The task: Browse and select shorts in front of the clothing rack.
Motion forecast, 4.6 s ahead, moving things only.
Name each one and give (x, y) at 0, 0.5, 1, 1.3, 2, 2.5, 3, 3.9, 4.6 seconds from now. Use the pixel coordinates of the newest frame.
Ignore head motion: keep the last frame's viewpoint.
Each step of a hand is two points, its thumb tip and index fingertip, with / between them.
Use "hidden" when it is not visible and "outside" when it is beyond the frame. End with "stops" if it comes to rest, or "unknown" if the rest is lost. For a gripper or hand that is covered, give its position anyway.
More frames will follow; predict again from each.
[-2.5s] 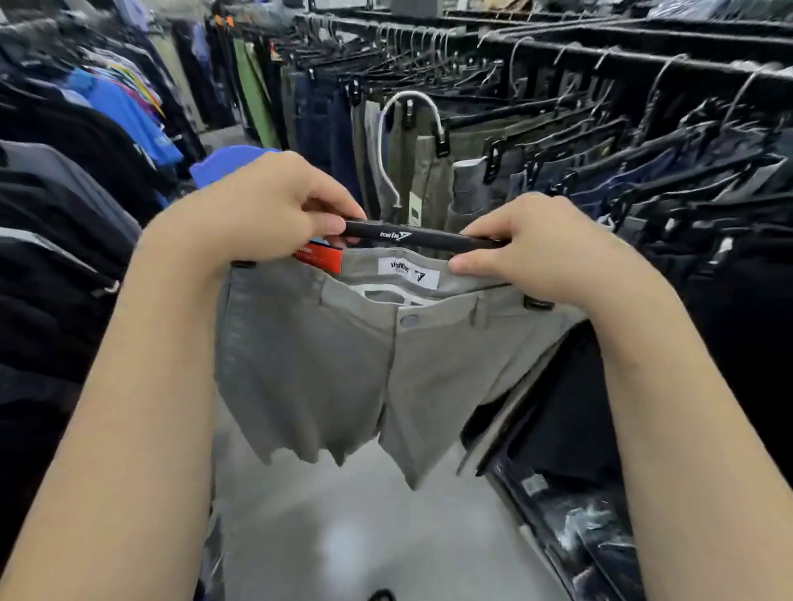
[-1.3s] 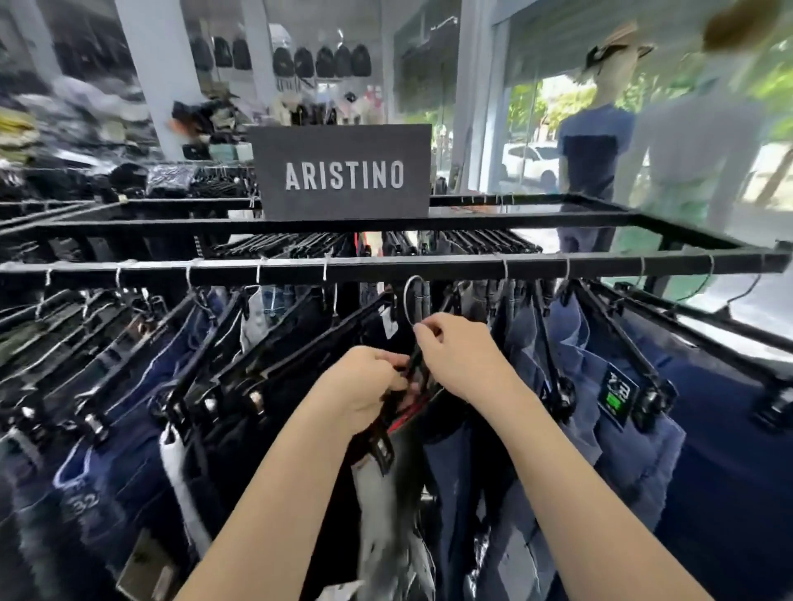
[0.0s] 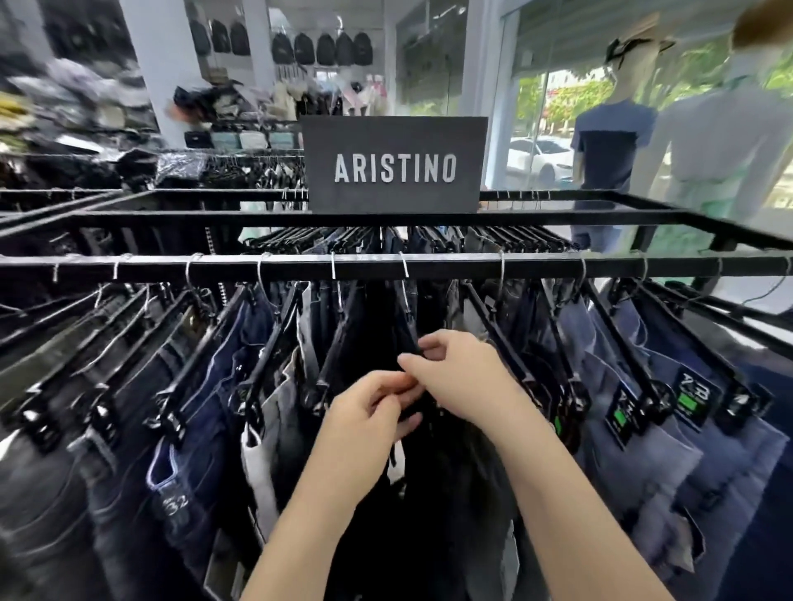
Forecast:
black shorts on hanger: (440, 496) (425, 472) (425, 470) outside outside outside outside outside outside
left hand: (391, 401)/(424, 385) (326, 406)/(359, 368) (334, 405)/(371, 366) (370, 437)/(409, 401) outside/(600, 542) outside outside outside/(551, 585) (382, 385)/(420, 406)
right hand: (403, 354)/(412, 342) (475, 355)/(463, 355) (439, 322)/(446, 336) (483, 453)/(489, 443) unknown

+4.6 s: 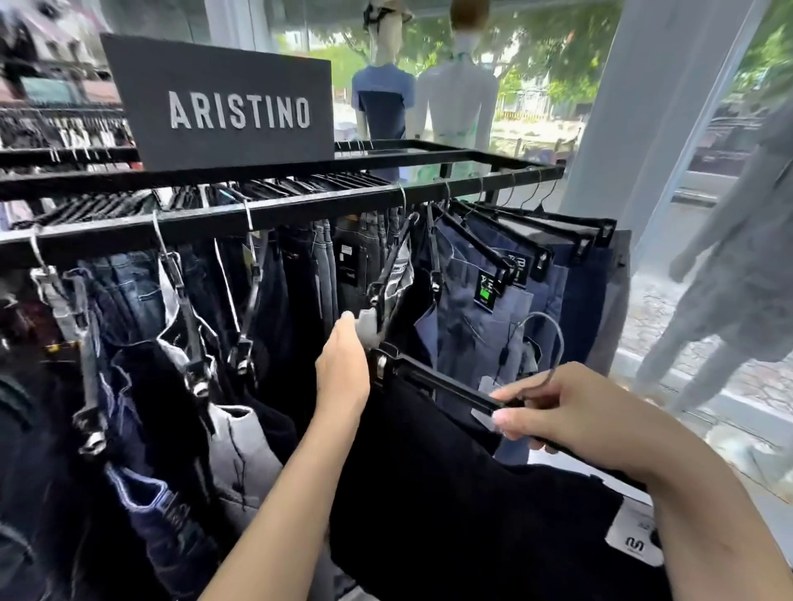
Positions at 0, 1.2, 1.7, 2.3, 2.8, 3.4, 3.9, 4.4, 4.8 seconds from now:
black shorts on hanger: (471, 514) (408, 416) (364, 398) (362, 403) (403, 458) stops
navy shorts on hanger: hidden hidden hidden hidden (314, 423) (384, 414) (390, 403) (339, 444) (366, 492)
light grey shorts on hanger: (248, 465) (248, 465) (248, 465) (248, 465) (248, 465) (242, 489) (238, 511) (253, 511) (255, 500)
left hand: (347, 313)/(378, 323) (366, 318)/(370, 267) (304, 213)/(336, 199) (345, 220)/(329, 172) (262, 294)/(274, 282) (215, 337)/(218, 297) (239, 353)/(242, 327) (255, 331)/(251, 310) (336, 346)/(344, 345)
right hand: (495, 420)/(508, 433) (379, 263)/(382, 274) (323, 267)/(327, 271) (327, 272)/(332, 265) (271, 248)/(282, 248) (330, 292)/(299, 283) (338, 288)/(319, 274) (282, 338)/(277, 319) (308, 317)/(276, 345)

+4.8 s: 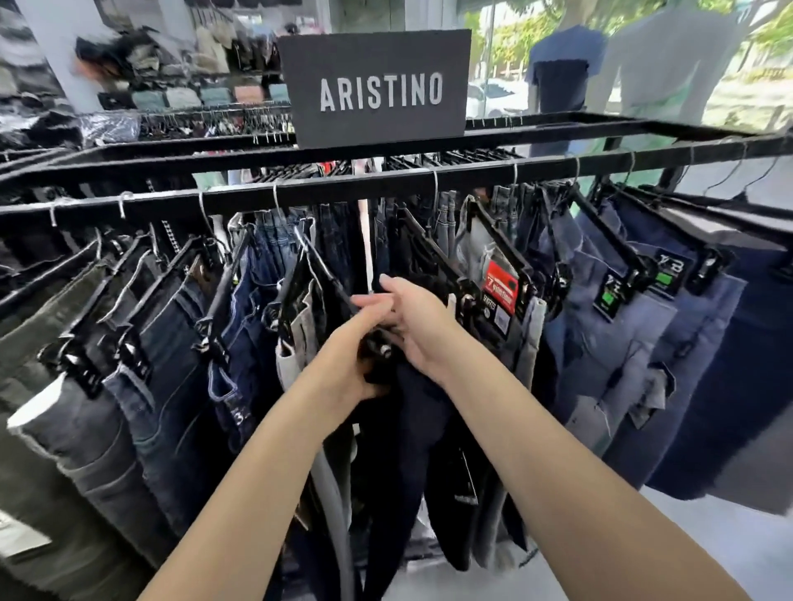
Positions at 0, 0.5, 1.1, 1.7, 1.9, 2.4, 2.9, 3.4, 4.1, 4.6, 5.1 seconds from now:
navy shorts on hanger: (396, 459) (285, 507) (325, 558) (505, 542) (481, 550) (349, 481) (354, 375) (386, 366) (391, 406) stops
light grey shorts on hanger: (316, 446) (316, 446) (316, 446) (316, 446) (316, 446) (316, 446) (316, 446) (316, 446) (318, 410) (345, 404) (355, 405)
blue denim shorts on hanger: (242, 397) (242, 397) (242, 397) (242, 397) (242, 397) (242, 397) hidden hidden (246, 418) (260, 430) (279, 421)
dark denim shorts with brown patch on hanger: (174, 434) (174, 434) (174, 434) (174, 434) (174, 434) (174, 434) hidden hidden hidden hidden (60, 458)
left hand: (395, 315)/(407, 317) (227, 450)/(295, 411) (297, 451)/(330, 409) (350, 379)/(357, 351) (344, 383)/(331, 339) (367, 323)/(379, 315) (362, 189)/(364, 150) (357, 227)/(366, 167) (239, 298)/(231, 261) (234, 309)/(243, 277) (117, 311)/(137, 295)
right hand: (381, 284)/(352, 304) (400, 359)/(396, 297) (453, 441)/(480, 439) (549, 454)/(591, 488) (523, 429)/(556, 466) (375, 366)/(392, 377) (378, 265)/(386, 274) (377, 281)/(384, 291) (256, 282)/(265, 294) (313, 284)/(311, 305) (213, 323)/(223, 321)

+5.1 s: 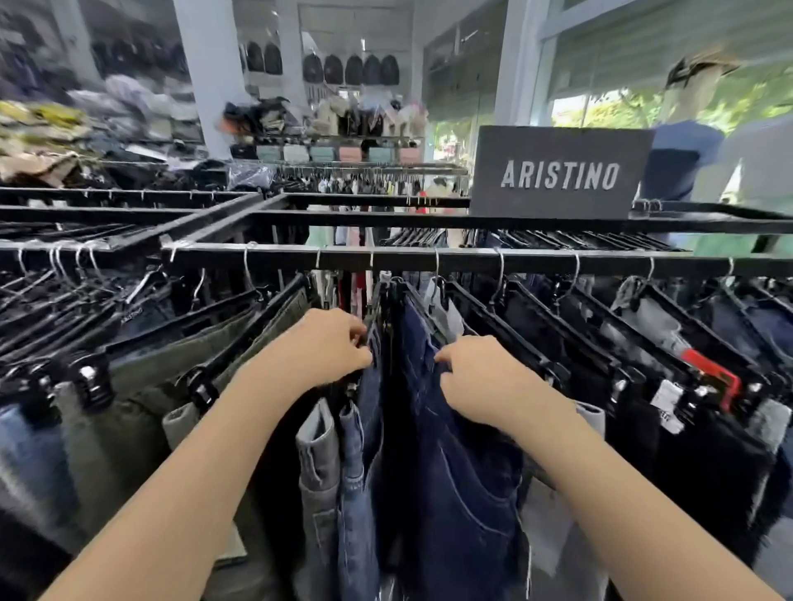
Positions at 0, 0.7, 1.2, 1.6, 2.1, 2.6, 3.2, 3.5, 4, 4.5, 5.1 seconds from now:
blue denim shorts on hanger: (458, 477) (473, 480) (484, 480) stops
dark denim shorts with brown patch on hanger: (359, 483) (388, 490) (430, 535) outside outside outside outside outside (385, 500) (354, 461) (339, 465)
grey denim shorts on hanger: (318, 483) (300, 463) (289, 451) (289, 451) (289, 451) (289, 451) (289, 451) (289, 451) (289, 451) (312, 462) (275, 476)
left hand: (370, 347)/(371, 333) (398, 340)/(387, 344) (411, 374)/(404, 380) (381, 501)/(393, 452) outside outside/(284, 580) (391, 530)/(398, 483) (363, 410)/(357, 399) (323, 343)/(347, 320) (330, 342)/(323, 321) (311, 327)/(294, 349)
right hand: (443, 372)/(437, 369) (456, 376)/(448, 351) (439, 408)/(429, 387) (447, 496)/(432, 461) outside/(369, 538) outside outside (479, 598)/outside (411, 327)/(426, 341) (380, 329)/(385, 326) (364, 325)/(376, 331)

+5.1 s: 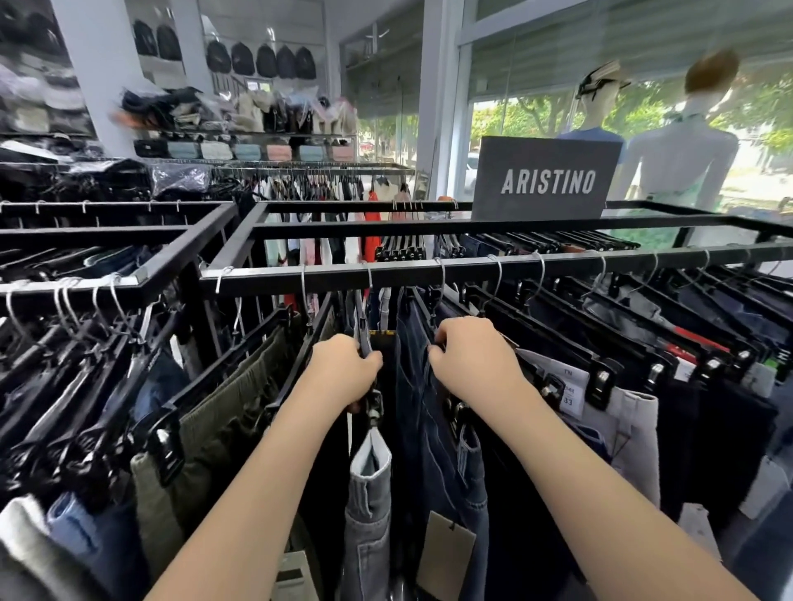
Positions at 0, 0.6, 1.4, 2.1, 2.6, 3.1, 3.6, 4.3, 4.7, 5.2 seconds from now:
grey denim shorts on hanger: (368, 508) (382, 520) (350, 531) (376, 492) (383, 598) outside outside outside outside (365, 522)
olive shorts with white tag on hanger: (304, 520) (276, 515) (335, 559) stops
left hand: (375, 347)/(361, 373) (287, 363)/(313, 333) (350, 358)/(339, 366) (359, 323)/(361, 339) (365, 440)/(370, 456) (341, 583)/(369, 576) outside outside/(419, 508) (381, 438)/(370, 377) (356, 347)/(369, 305)
right hand: (433, 340)/(440, 344) (368, 364)/(354, 357) (443, 361)/(430, 335) (443, 368)/(430, 339) (480, 439)/(451, 427) (478, 555)/(461, 506) outside outside outside (432, 373)/(441, 361)

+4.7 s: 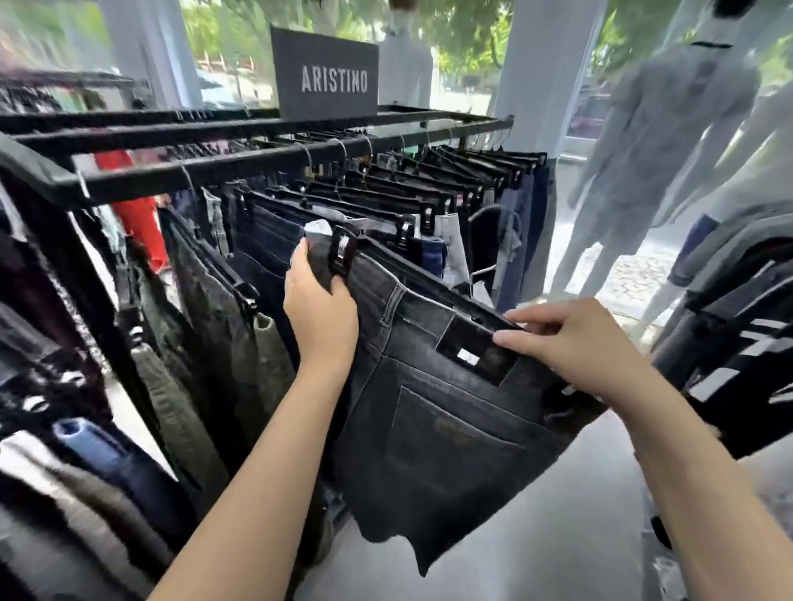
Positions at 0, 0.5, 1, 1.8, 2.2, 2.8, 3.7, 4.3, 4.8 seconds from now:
grey denim shorts on hanger: (446, 421) (361, 313) (335, 305) (352, 306) (350, 296) (341, 362) stops
olive shorts with white tag on hanger: (254, 359) (254, 359) (262, 353) (244, 372) (267, 350) (302, 338) (300, 367) (260, 365) (260, 365)
dark olive elastic-waist shorts on hanger: (180, 421) (180, 421) (180, 421) hidden hidden (217, 399) (228, 396) (237, 541) outside
left hand: (333, 276)/(302, 239) (282, 218)/(269, 187) (233, 255)/(220, 245) (199, 264)/(190, 261) (228, 244)/(226, 260) (113, 302)/(106, 286) (148, 290)/(150, 295) (188, 512)/(202, 494) outside
right hand: (493, 337)/(496, 322) (343, 226)/(342, 221) (303, 244)/(295, 247) (306, 236)/(292, 226) (304, 238)/(301, 221) (255, 267)/(239, 282) (238, 300)/(249, 298) (280, 469)/(249, 450) (239, 578)/(220, 493)

